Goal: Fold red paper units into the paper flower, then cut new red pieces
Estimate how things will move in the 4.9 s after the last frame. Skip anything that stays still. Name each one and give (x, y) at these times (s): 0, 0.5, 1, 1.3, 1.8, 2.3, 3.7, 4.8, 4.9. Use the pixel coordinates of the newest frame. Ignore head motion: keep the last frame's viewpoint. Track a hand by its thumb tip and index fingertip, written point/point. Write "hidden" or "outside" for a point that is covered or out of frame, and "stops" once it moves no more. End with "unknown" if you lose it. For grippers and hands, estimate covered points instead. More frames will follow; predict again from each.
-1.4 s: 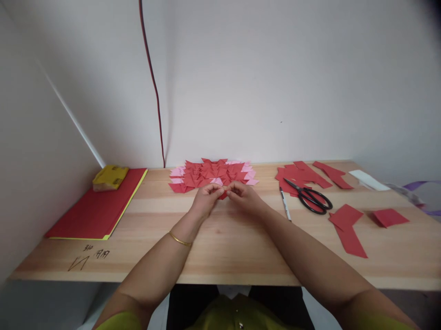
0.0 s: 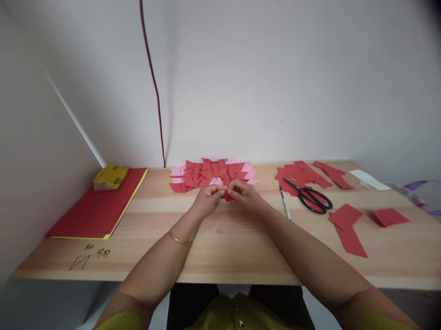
left hand: (227, 191)/(228, 192) (223, 187)/(218, 188) (228, 192)/(227, 191) (227, 192)/(227, 194) (227, 193)/(228, 193) stops

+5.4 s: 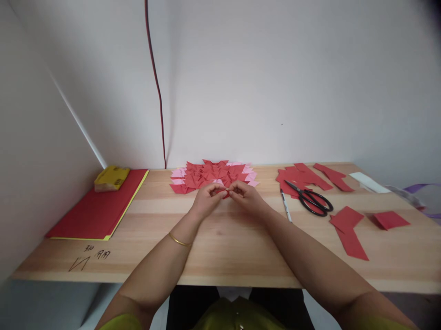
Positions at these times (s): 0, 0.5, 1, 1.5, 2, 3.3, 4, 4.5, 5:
right hand: (229, 193)/(230, 193) (230, 197)/(228, 196) (228, 195)/(228, 195) (232, 191)/(234, 193) (227, 193)/(231, 197) (226, 194)/(229, 192) (235, 185)/(239, 185) (228, 191)/(228, 189) (227, 193)/(229, 195)

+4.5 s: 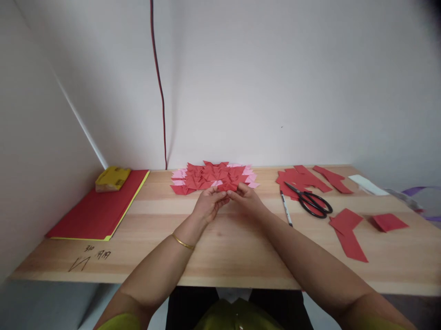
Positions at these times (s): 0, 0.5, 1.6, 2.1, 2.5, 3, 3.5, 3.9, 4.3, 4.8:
small folded red paper unit: (227, 187) (229, 189) (226, 189) (226, 191) (226, 189) (224, 186) (223, 188) (214, 187) stops
white pen with black tip: (286, 210) (286, 210) (286, 210) (286, 210) (286, 210) (286, 210) (286, 210) (286, 210) (285, 208) (258, 180)
left hand: (227, 193)/(223, 190) (228, 196)/(222, 192) (226, 190)/(224, 189) (226, 191)/(223, 191) (222, 187)/(223, 189) (217, 184)/(213, 189) (222, 187)/(216, 190) (220, 185)/(213, 187) (222, 188)/(216, 192) (223, 189)/(217, 194)
right hand: (228, 192)/(228, 190) (227, 194)/(230, 196) (228, 191)/(230, 193) (231, 187)/(234, 192) (229, 190)/(230, 192) (231, 188)/(232, 188) (229, 191)/(228, 192) (242, 178)/(242, 174) (282, 205)/(286, 197) (248, 182)/(253, 174)

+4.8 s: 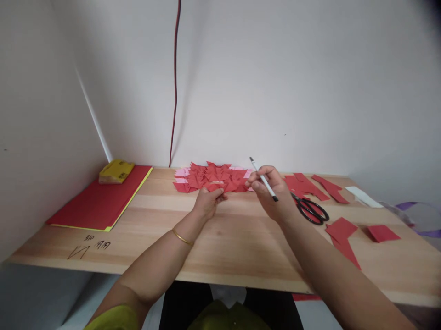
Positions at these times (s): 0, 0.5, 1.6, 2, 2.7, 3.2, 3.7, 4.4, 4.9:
white pen with black tip: (263, 180) (237, 190) (249, 199) (247, 199) (247, 198) (247, 196) (245, 196) (244, 194) (243, 193)
right hand: (253, 182)/(257, 175) (233, 190)/(229, 180) (231, 191)/(229, 191) (230, 192)/(228, 192) (229, 192)/(228, 193) (230, 190)/(228, 191) (230, 191)/(228, 191) (230, 190)/(228, 191) (239, 185)/(237, 183)

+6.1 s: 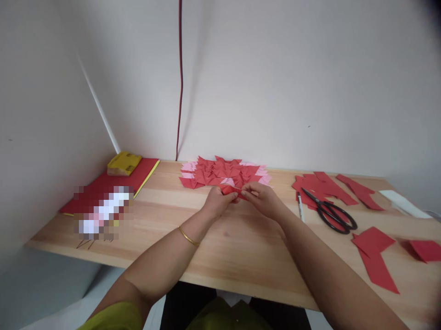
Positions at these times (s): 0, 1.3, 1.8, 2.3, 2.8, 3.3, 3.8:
small folded red paper unit: (232, 191) hidden (248, 172) (248, 182) (249, 177) stops
left hand: (240, 194)/(239, 195) (237, 196)/(239, 201) (236, 196)/(238, 198) (231, 191)/(231, 182) (231, 193)/(231, 183) (230, 192)/(231, 184) (220, 207)/(222, 211)

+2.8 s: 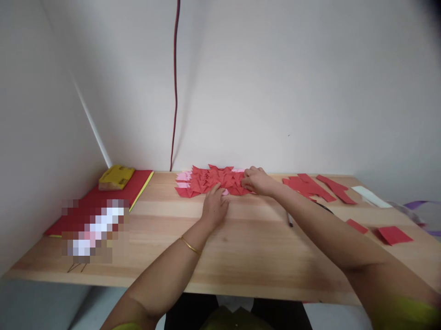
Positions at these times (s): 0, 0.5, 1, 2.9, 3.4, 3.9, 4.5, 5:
large red paper sheet: (101, 199) (101, 199) (101, 199) hidden hidden (89, 198) (76, 194) (53, 183)
left hand: (226, 200)/(227, 190) (226, 199)/(227, 191) (218, 214)/(220, 218) unknown
right hand: (246, 185)/(248, 189) (245, 192)/(244, 194) (225, 212)/(225, 216) (235, 219)/(230, 220) stops

